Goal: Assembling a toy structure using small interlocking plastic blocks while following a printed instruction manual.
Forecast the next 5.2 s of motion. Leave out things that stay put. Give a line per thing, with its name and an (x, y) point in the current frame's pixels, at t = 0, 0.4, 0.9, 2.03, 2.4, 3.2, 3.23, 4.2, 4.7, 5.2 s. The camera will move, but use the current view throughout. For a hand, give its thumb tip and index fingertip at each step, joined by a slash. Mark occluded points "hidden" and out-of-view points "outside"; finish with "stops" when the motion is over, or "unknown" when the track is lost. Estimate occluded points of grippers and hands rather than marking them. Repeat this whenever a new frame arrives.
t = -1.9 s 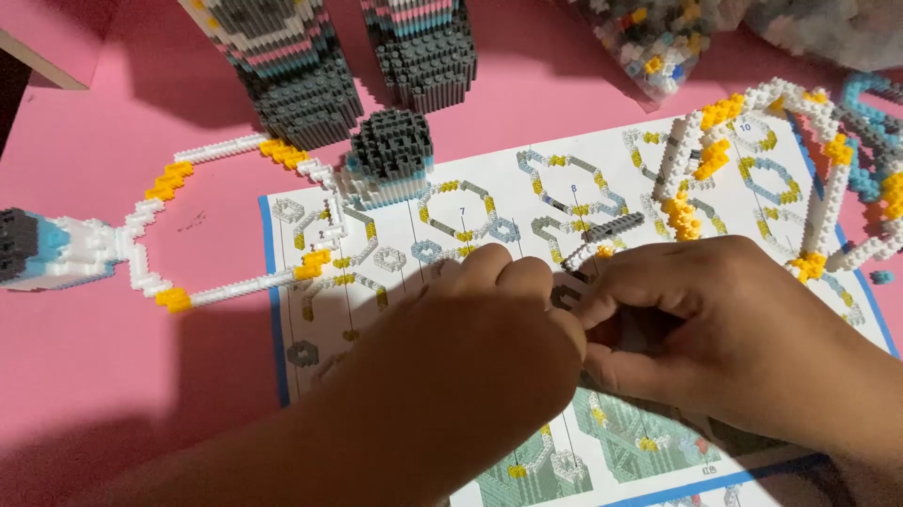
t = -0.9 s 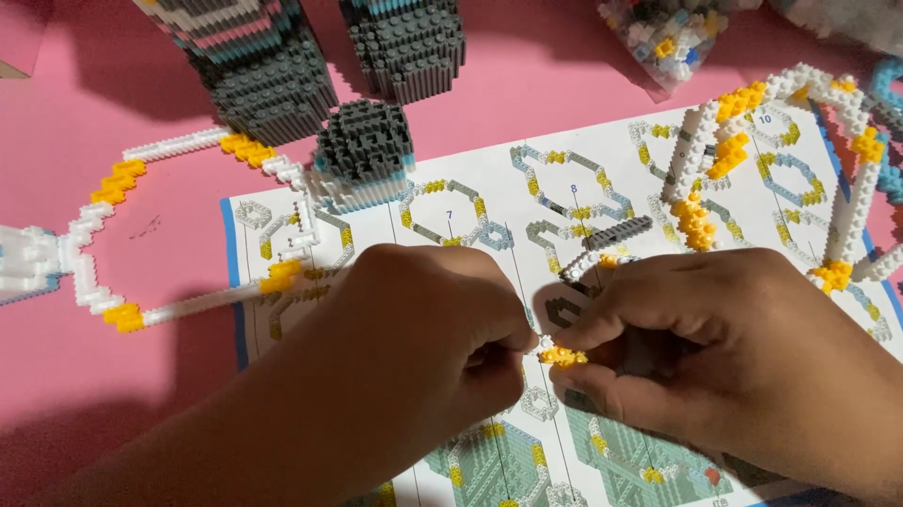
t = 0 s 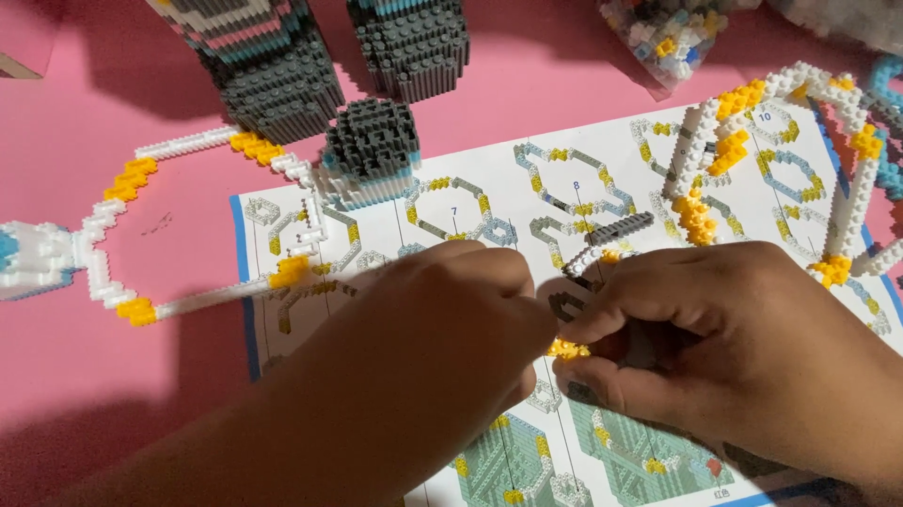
small yellow and white block piece: (566, 348) (585, 349) (566, 347) (528, 361) (568, 325) (679, 169) (680, 164) hidden hidden hidden
partly built block robot body with legs: (322, 31) (322, 31) (322, 31) (322, 31) (322, 31) outside outside (530, 286) (550, 199) (551, 202)
left hand: (490, 371)/(491, 364) (517, 372)/(524, 364) (429, 367)/(470, 360) (534, 405)/(507, 345) (581, 376)/(544, 298) outside outside unknown
right hand: (568, 377)/(572, 353) (567, 378)/(574, 361) (564, 377)/(576, 354) (592, 329)/(581, 311) (597, 353)/(560, 283) (706, 136)/(691, 162) (706, 136)/(688, 160) (659, 221)/(651, 246) (713, 162)/(735, 169) (731, 139)/(712, 91)

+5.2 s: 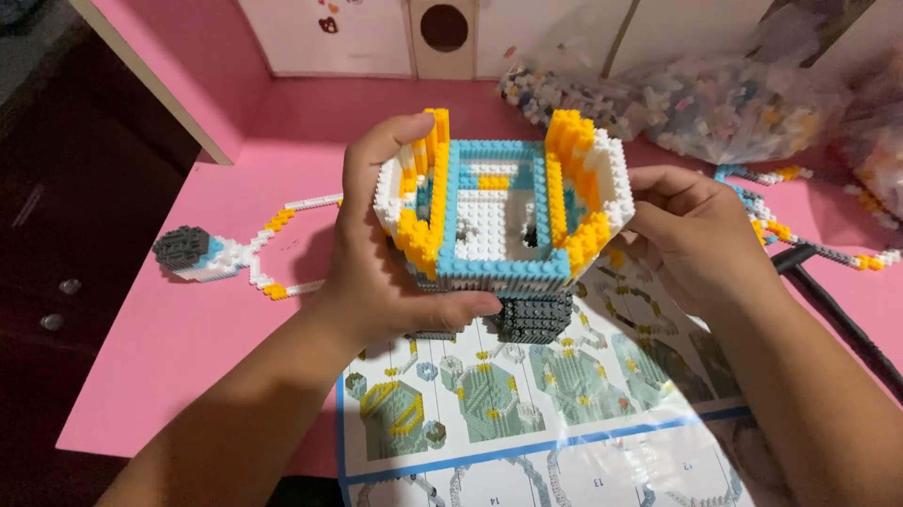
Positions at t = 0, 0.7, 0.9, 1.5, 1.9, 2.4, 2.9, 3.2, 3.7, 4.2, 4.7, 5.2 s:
small yellow and white block piece: hidden (641, 164) (639, 157) (658, 148) (668, 156) (669, 152) (472, 242) (449, 232) (454, 235) (479, 236) (478, 213) (476, 214)
partly built block robot body with legs: (498, 223) (498, 214) (500, 207) (502, 205) (502, 208) (506, 203) (501, 202) (501, 202) (498, 204) (513, 210) (522, 195) (519, 193)
left hand: (485, 306)/(418, 125) (490, 292)/(404, 114) (491, 288)/(394, 100) (486, 287)/(394, 96) (484, 287)/(396, 98) (492, 286)/(393, 94) (497, 286)/(394, 106) (495, 281)/(395, 107) (505, 296)/(394, 150) (506, 275)/(463, 217) (504, 264)/(461, 197) (501, 263)/(459, 200)
right hand: (615, 210)/(602, 186) (640, 182)/(647, 154) (643, 176)/(635, 149) (671, 158)/(679, 153) (686, 167)/(692, 153) (673, 174)/(704, 165) (486, 265)/(500, 238) (467, 265)/(472, 232) (477, 257)/(469, 246) (614, 218)/(595, 182) (641, 189)/(632, 120) (647, 222)/(631, 117)

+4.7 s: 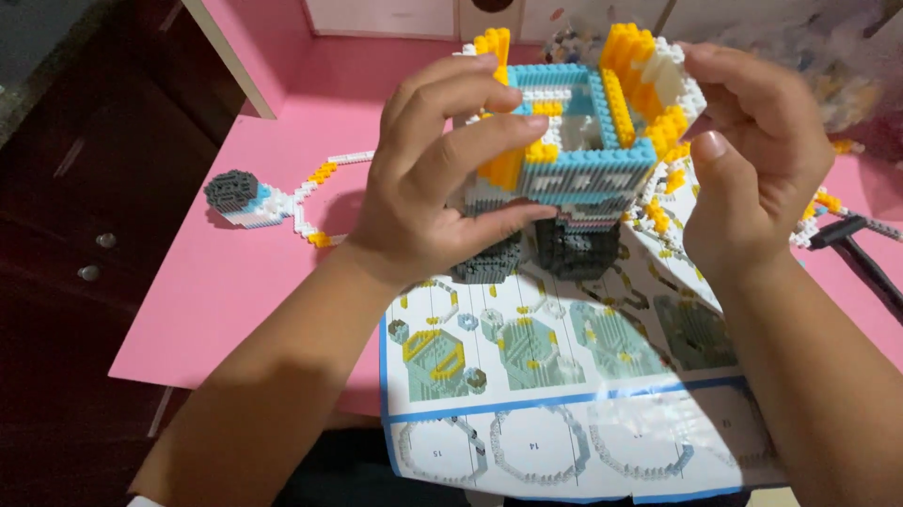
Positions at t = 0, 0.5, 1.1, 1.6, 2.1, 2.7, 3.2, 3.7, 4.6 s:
small yellow and white block piece: (540, 149) (540, 148) (539, 150) (541, 150) (540, 150) (524, 128) (566, 222) (585, 240) (772, 53)
partly built block robot body with legs: (571, 148) (571, 146) (570, 143) (572, 141) (566, 137) (569, 131) (573, 130) (570, 124) (610, 177)
left hand: (558, 208)/(531, 127) (557, 205)/(530, 128) (559, 203)/(529, 130) (537, 222)/(532, 127) (521, 163)/(532, 127) (505, 134)/(520, 113) (555, 247)/(554, 197) (576, 255)/(579, 216) (516, 202)/(505, 85)
right hand: (709, 131)/(702, 61) (714, 163)/(700, 59) (705, 161)/(696, 56) (710, 157)/(696, 55) (709, 158)/(691, 63) (710, 154)/(690, 63) (686, 262)/(660, 173) (592, 261)/(586, 227) (802, 33)/(756, 107)

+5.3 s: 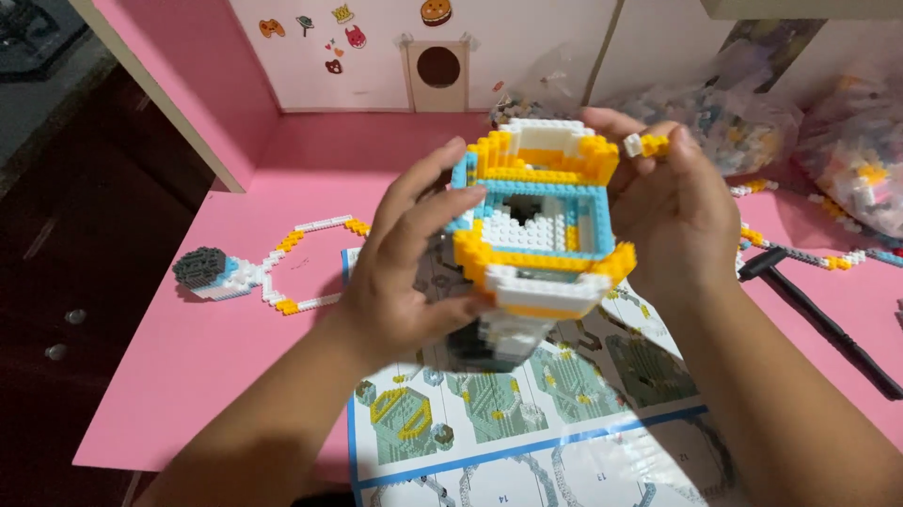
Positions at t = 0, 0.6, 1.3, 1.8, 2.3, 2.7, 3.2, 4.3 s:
small yellow and white block piece: (646, 145) (671, 149) (460, 230) (448, 239) (437, 243) (443, 252) (442, 247) hidden
partly built block robot body with legs: (539, 237) (525, 223) (485, 204) (479, 192) (472, 181) (486, 183) (485, 194) (487, 209)
left hand: (493, 300)/(476, 190) (477, 311)/(431, 148) (454, 284)/(395, 181) (457, 271)/(433, 214) (442, 279)/(422, 224) (436, 282)/(426, 226) (445, 294)/(435, 228) (468, 294)/(420, 158)
right hand: (671, 135)/(649, 170) (705, 142)/(675, 166) (477, 241)/(489, 226) (456, 252)/(473, 241) (454, 259)/(447, 254) (461, 292)/(463, 247) (451, 282)/(458, 242) (422, 286)/(441, 226)

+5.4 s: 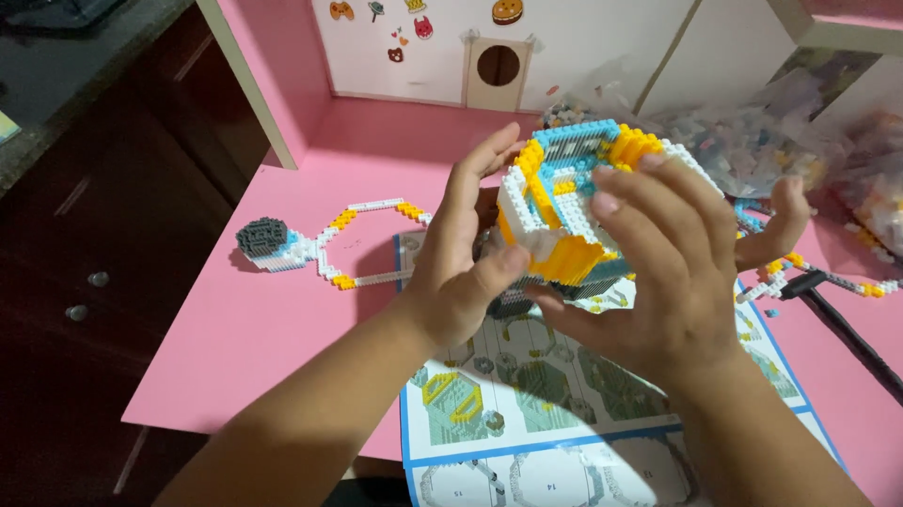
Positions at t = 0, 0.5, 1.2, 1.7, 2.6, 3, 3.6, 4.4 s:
partly built block robot body with legs: (581, 208) (592, 205) (594, 204) (604, 189) (596, 224) (614, 216) (592, 229) (591, 218)
left hand: (523, 247)/(514, 133) (559, 279)/(529, 142) (571, 281)/(535, 143) (601, 317)/(514, 136) (578, 293)/(527, 157) (573, 309)/(498, 144) (549, 319)/(491, 179) (539, 328)/(516, 204)
right hand: (533, 289)/(598, 204) (546, 242)/(558, 229) (550, 249)/(592, 237) (618, 315)/(683, 240) (636, 275)/(636, 221) (652, 296)/(777, 161) (658, 288)/(642, 181) (673, 273)/(645, 175)

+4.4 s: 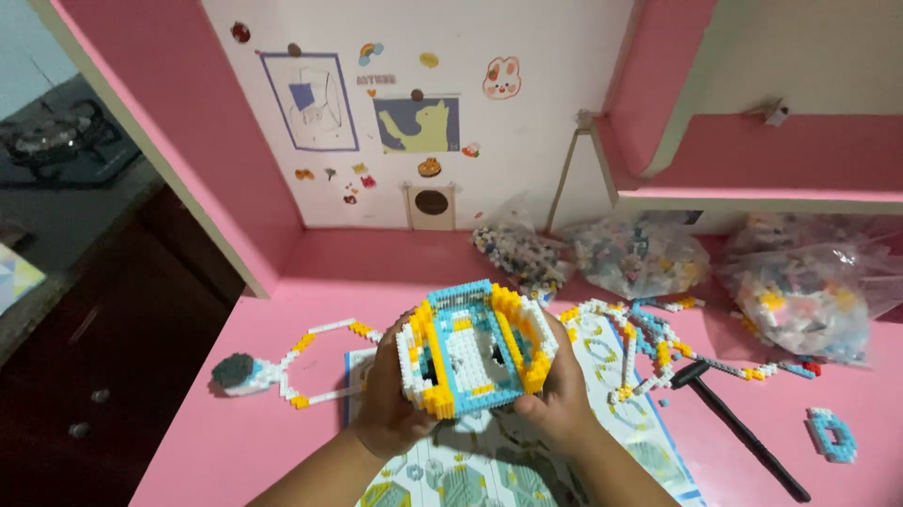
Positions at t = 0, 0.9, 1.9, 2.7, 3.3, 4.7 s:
left hand: (425, 450)/(423, 339) outside/(451, 442) (403, 412)/(411, 290) (424, 411)/(412, 321) (421, 415)/(407, 314) (431, 430)/(402, 369)
right hand: (523, 399)/(524, 306) (515, 397)/(527, 301) (508, 409)/(481, 295) (511, 409)/(494, 312) (564, 366)/(531, 275) (541, 385)/(539, 363)

